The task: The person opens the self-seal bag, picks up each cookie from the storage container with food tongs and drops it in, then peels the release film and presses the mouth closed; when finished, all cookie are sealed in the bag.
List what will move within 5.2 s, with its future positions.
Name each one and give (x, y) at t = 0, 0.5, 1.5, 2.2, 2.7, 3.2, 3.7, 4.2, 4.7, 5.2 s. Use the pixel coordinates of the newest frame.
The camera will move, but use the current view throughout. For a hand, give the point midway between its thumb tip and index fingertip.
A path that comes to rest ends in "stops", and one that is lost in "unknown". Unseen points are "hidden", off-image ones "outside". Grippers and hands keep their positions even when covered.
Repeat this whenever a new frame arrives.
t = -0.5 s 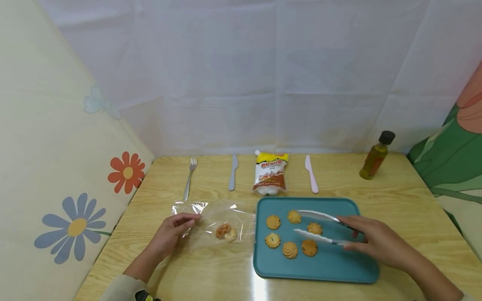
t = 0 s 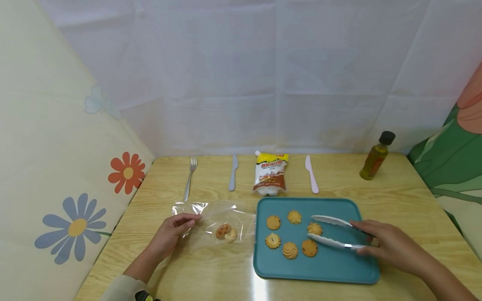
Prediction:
white food tongs: (340, 233) (339, 233) (339, 230) (339, 229) (342, 230) (344, 231) (340, 226) (319, 214) (293, 209) (272, 217)
golden swirl cookie: (315, 229) (315, 229) (316, 227) (318, 225) (321, 227) (324, 228) (319, 223) (298, 214) (272, 211) (250, 221)
right hand: (333, 235) (332, 237) (332, 234) (332, 233) (335, 234) (338, 234) (333, 229) (313, 215) (287, 210) (264, 217)

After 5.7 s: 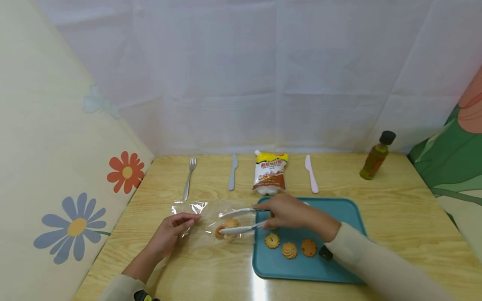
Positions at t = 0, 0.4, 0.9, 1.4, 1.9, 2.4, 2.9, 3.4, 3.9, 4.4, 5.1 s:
white food tongs: (248, 220) (234, 223) (231, 226) (239, 224) (259, 222) (281, 223) (306, 230) (322, 241) (331, 250) stops
golden swirl cookie: (230, 225) (215, 227) (214, 230) stops
right hand: (241, 217) (226, 218) (223, 221) (235, 220) (254, 220) (276, 223) (301, 232) (318, 243) (326, 253) stops

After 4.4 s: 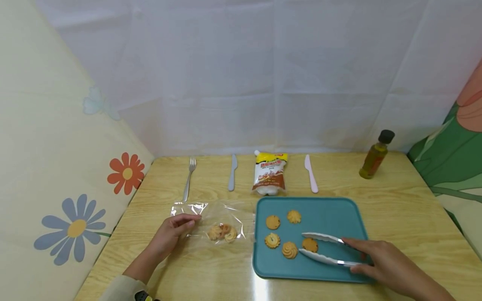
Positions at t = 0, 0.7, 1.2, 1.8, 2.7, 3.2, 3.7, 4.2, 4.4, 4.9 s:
white food tongs: (332, 250) (331, 247) (326, 240) (307, 227) (274, 220) (250, 222) (236, 226) (236, 226) (240, 224) (253, 223)
round chocolate chip cookie: (310, 245) (309, 243) (304, 235) (286, 225) (254, 222) (231, 225) (218, 228) stops
right hand: (327, 253) (325, 250) (319, 242) (300, 228) (267, 219) (243, 221) (229, 222) (230, 221) (234, 221) (246, 221)

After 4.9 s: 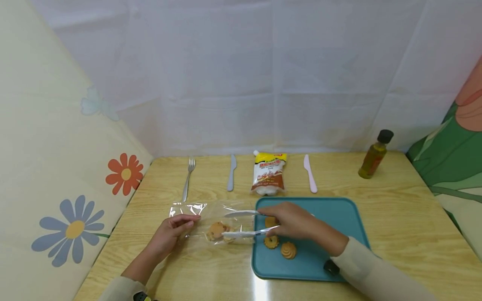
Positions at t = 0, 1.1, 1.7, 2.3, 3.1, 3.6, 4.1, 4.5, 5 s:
white food tongs: (252, 223) (286, 221) (294, 222) (294, 221) (280, 218) (268, 218) (253, 220) stops
round scalloped cookie: (270, 222) (270, 222) (270, 222) (272, 221) (257, 219) (246, 220) (233, 223) (231, 226) (231, 226)
right hand: (245, 221) (279, 221) (285, 221) (285, 221) (272, 218) (260, 217) (247, 219) stops

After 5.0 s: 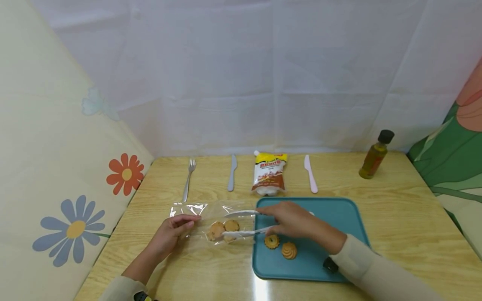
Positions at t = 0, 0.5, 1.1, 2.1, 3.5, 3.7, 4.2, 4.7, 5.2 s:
white food tongs: (252, 223) (261, 222) (277, 223) (308, 223) (317, 220) (317, 220) (309, 216) (294, 213) (278, 214)
golden swirl cookie: (293, 218) (293, 218) (293, 218) (293, 218) (293, 217) (294, 217) (285, 214) (271, 213) (255, 216)
right hand: (245, 221) (255, 221) (271, 223) (300, 223) (308, 221) (308, 221) (301, 217) (287, 214) (270, 215)

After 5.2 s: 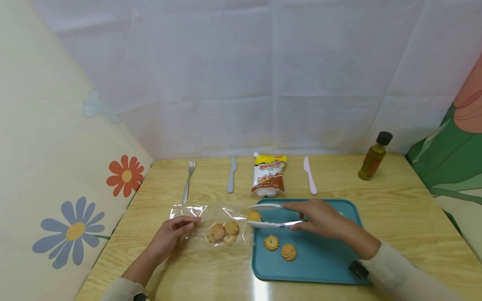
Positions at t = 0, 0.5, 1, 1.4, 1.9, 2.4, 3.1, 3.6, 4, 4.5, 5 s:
white food tongs: (277, 216) (261, 218) (263, 223) (270, 226) (256, 221) (239, 224) (251, 225) (267, 226) (281, 233) (290, 238) (291, 240)
golden swirl cookie: (255, 217) (239, 221) (242, 225) (248, 228) (234, 224) (219, 227) stops
right hand: (269, 216) (254, 218) (257, 221) (264, 224) (249, 220) (234, 222) (246, 223) (264, 226) (276, 232) (284, 238) (284, 239)

